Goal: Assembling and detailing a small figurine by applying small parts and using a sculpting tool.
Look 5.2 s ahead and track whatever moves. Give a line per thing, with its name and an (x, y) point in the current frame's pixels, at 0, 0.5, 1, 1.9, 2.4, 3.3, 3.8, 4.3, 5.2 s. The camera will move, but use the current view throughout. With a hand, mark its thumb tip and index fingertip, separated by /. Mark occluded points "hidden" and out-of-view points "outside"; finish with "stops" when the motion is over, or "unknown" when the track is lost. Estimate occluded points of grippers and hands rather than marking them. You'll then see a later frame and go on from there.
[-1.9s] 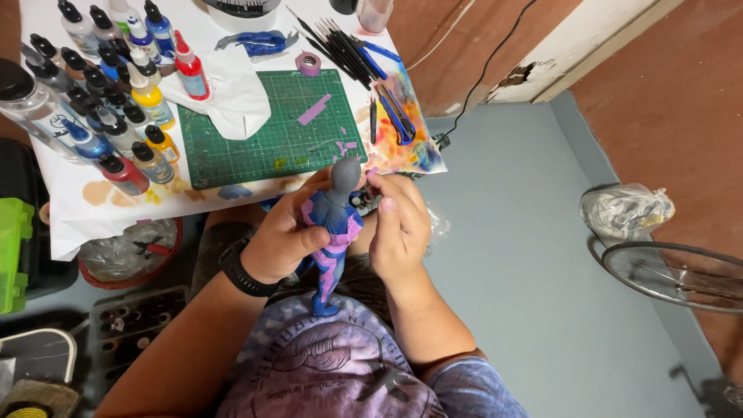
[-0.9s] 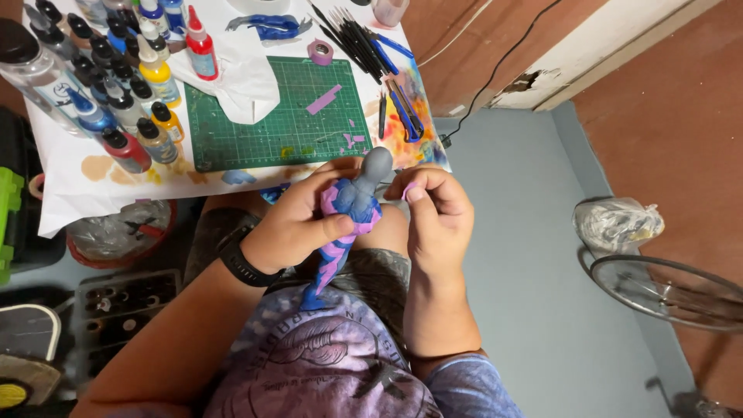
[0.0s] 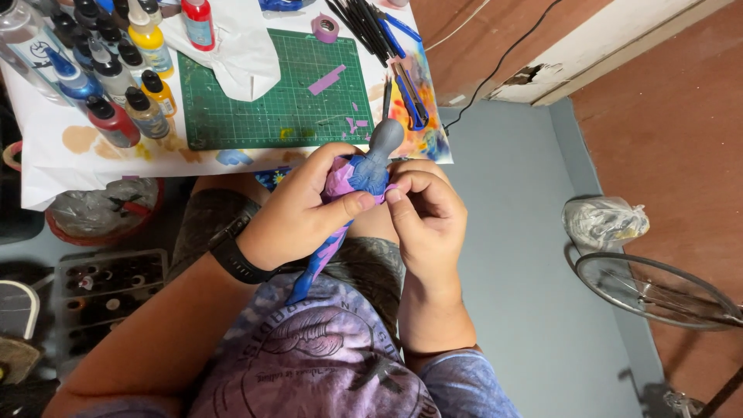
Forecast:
small piece of purple masking tape: (390, 188) (387, 187) (391, 187) (381, 190) (378, 200) (378, 207) (379, 204) (380, 201) hidden
left hand: (374, 200)/(364, 153) (373, 200)/(364, 153) (377, 205)/(366, 154) (378, 209)/(358, 151) (374, 210)/(359, 163) (370, 216)/(359, 172) (370, 218)/(361, 172) (374, 215)/(364, 167) (372, 219)/(365, 173)
right hand: (387, 187)/(393, 196) (384, 190)/(392, 198) (384, 190)/(393, 197) (384, 196)/(395, 183) (381, 194)/(384, 200) (381, 198)/(385, 209) (382, 199)/(388, 206) (385, 194)/(383, 199) (379, 202)/(385, 208)

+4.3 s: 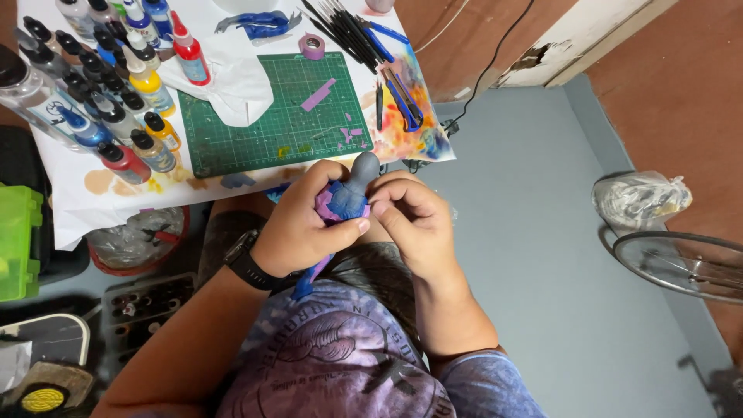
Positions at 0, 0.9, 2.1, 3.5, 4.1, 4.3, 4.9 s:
blue and grey figurine with purple masking tape: (339, 212) (344, 211) (341, 208) (294, 167) (297, 170) (299, 170) (293, 172)
small piece of purple masking tape: (331, 82) (331, 82) (331, 82) (331, 82) (333, 91) (336, 88) (350, 76)
left hand: (364, 223)/(349, 178) (364, 227)/(352, 184) (365, 213)/(341, 168) (315, 158)/(296, 133) (317, 164)/(299, 137) (318, 165)/(300, 137) (310, 168)/(296, 138)
right hand: (371, 202)/(370, 207) (369, 210)/(374, 215) (363, 209)/(365, 196) (359, 98)/(354, 93) (358, 103)/(356, 99) (358, 103)/(360, 102) (378, 102)/(378, 105)

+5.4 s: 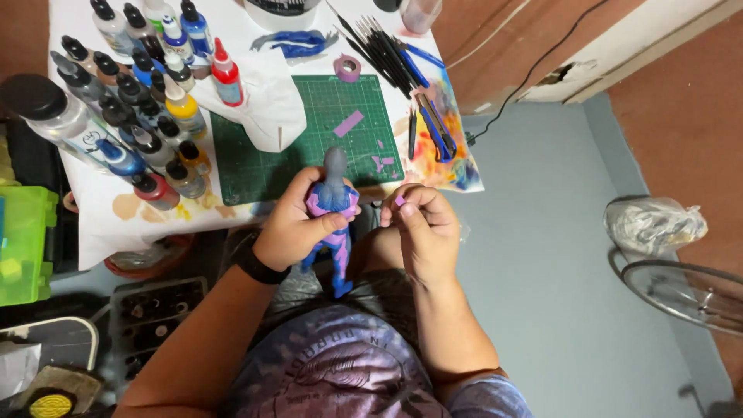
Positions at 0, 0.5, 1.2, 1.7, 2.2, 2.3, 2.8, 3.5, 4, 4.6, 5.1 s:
blue and grey figurine with purple masking tape: (333, 216) (369, 261) (430, 243) (437, 232) (399, 217) (387, 215) (373, 215) (369, 209) (374, 203) stops
small piece of purple masking tape: (401, 201) (440, 274) (516, 281) (531, 255) (498, 256) (492, 256) (455, 256) (459, 251) (451, 269) (440, 272) (432, 270)
left hand: (346, 222)/(335, 179) (373, 291)/(373, 240) (435, 339)/(446, 282) (401, 276)/(429, 254) (394, 253)/(402, 222) (402, 251)/(404, 223) (403, 244)/(398, 219) (397, 241)/(394, 211) (389, 242)/(394, 218) (393, 230)/(393, 223) (392, 231)/(391, 225)
right hand: (404, 203)/(406, 207) (427, 268)/(431, 267) (468, 272)/(472, 260) (491, 259)/(484, 224) (473, 243)/(464, 218) (473, 244)/(471, 238) (437, 246)/(437, 254) (446, 242)/(442, 249) (436, 253)/(434, 259) (419, 256)/(426, 264) (416, 252)/(424, 266)

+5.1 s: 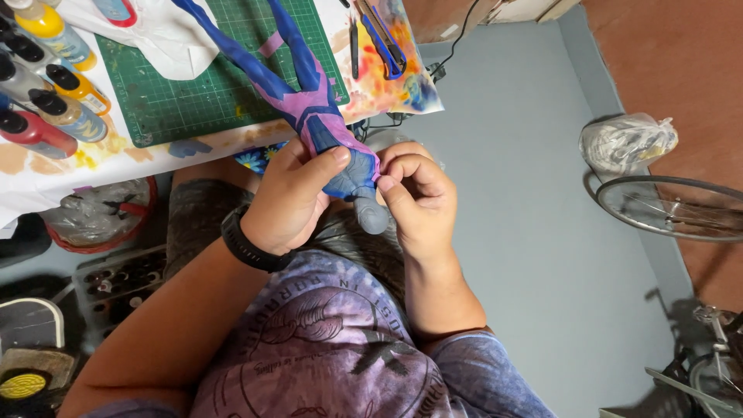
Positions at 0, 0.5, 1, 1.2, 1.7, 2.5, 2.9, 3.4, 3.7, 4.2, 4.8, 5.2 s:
blue and grey figurine with purple masking tape: (318, 118) (321, 118) (321, 119) (321, 119) (321, 119) (323, 119) (324, 119) (325, 119) (328, 119) (332, 114) (335, 114) (340, 114)
left hand: (346, 154)/(345, 148) (348, 154)/(347, 147) (351, 151)/(349, 144) (351, 152)/(349, 146) (353, 152)/(349, 146) (354, 153)/(348, 147) (356, 152)/(349, 147) (356, 151)/(351, 147) (360, 150)/(353, 147) (359, 143)/(356, 145) (355, 138)/(352, 144) (350, 128)/(354, 150)
right hand: (377, 176)/(388, 191) (376, 174)/(388, 189) (375, 176)/(389, 192) (376, 176)/(390, 192) (375, 175)/(390, 190) (372, 175)/(389, 190) (374, 175)/(391, 191) (374, 175)/(392, 190) (375, 175)/(393, 188) (387, 173)/(394, 184) (385, 173)/(392, 181) (391, 171)/(392, 177)

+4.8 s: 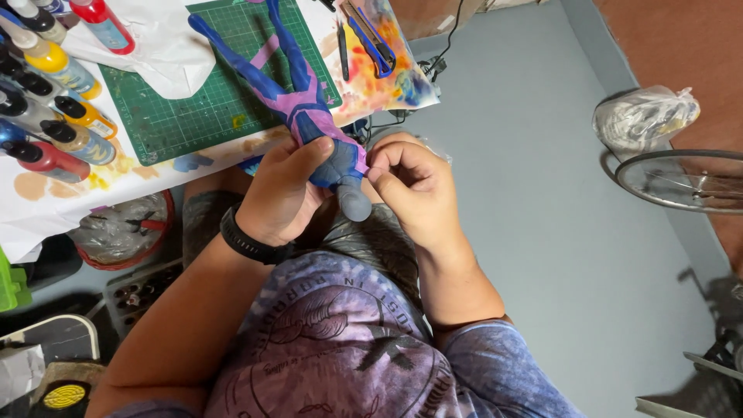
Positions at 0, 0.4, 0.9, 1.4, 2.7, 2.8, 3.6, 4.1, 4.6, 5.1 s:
blue and grey figurine with purple masking tape: (310, 118) (315, 118) (326, 106) (316, 101) (306, 97) (306, 97) (309, 98) (316, 99) (333, 108) (339, 118)
small piece of purple masking tape: (365, 170) (365, 171) (366, 163) (361, 153) (360, 149) (359, 149) (362, 147) hidden hidden hidden
left hand: (333, 140)/(330, 146) (327, 131)/(333, 153) (327, 123)/(332, 134) (327, 123)/(328, 129) (330, 122)/(329, 113) (330, 121)/(329, 115) (334, 123)/(332, 117) (342, 126)/(337, 119) (328, 118)/(339, 117) (321, 112)/(327, 144)
right hand: (366, 172)/(373, 180) (371, 170)/(372, 175) (373, 169)/(374, 170) (361, 163)/(370, 173) (369, 156)/(370, 165) (367, 155)/(368, 166) (359, 156)/(370, 162) (362, 153)/(374, 155) (393, 156)/(383, 157) (373, 158)/(377, 124)

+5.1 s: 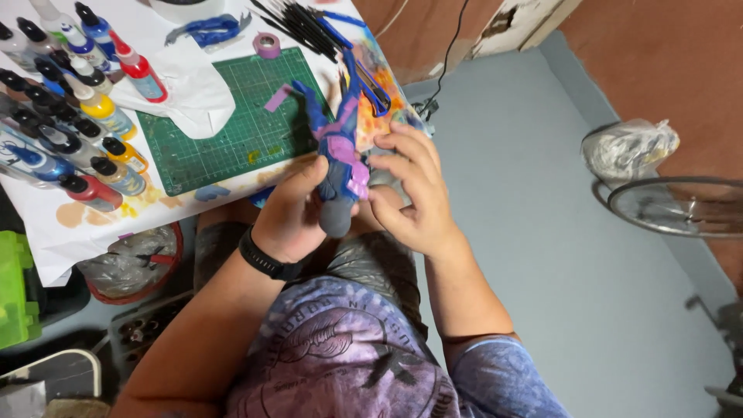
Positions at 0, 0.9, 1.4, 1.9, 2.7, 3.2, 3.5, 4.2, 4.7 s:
blue and grey figurine with purple masking tape: (339, 151) (363, 181) (360, 195) (326, 170) (338, 167) (342, 172) (340, 171) (343, 173) (354, 170)
left hand: (324, 146)/(328, 173) (323, 195)/(331, 155) (359, 226)/(391, 213) (365, 226)/(378, 211) (380, 207)/(370, 190) (364, 193)/(364, 186) (358, 190)/(362, 183) (357, 191)/(369, 186) (370, 191)/(371, 178)
right hand: (368, 184)/(371, 156) (366, 192)/(353, 152) (364, 198)/(340, 164) (395, 229)/(386, 221) (375, 205)/(377, 214) (377, 197)/(375, 213) (373, 200)/(372, 211) (378, 192)/(377, 203) (383, 184)/(383, 199)

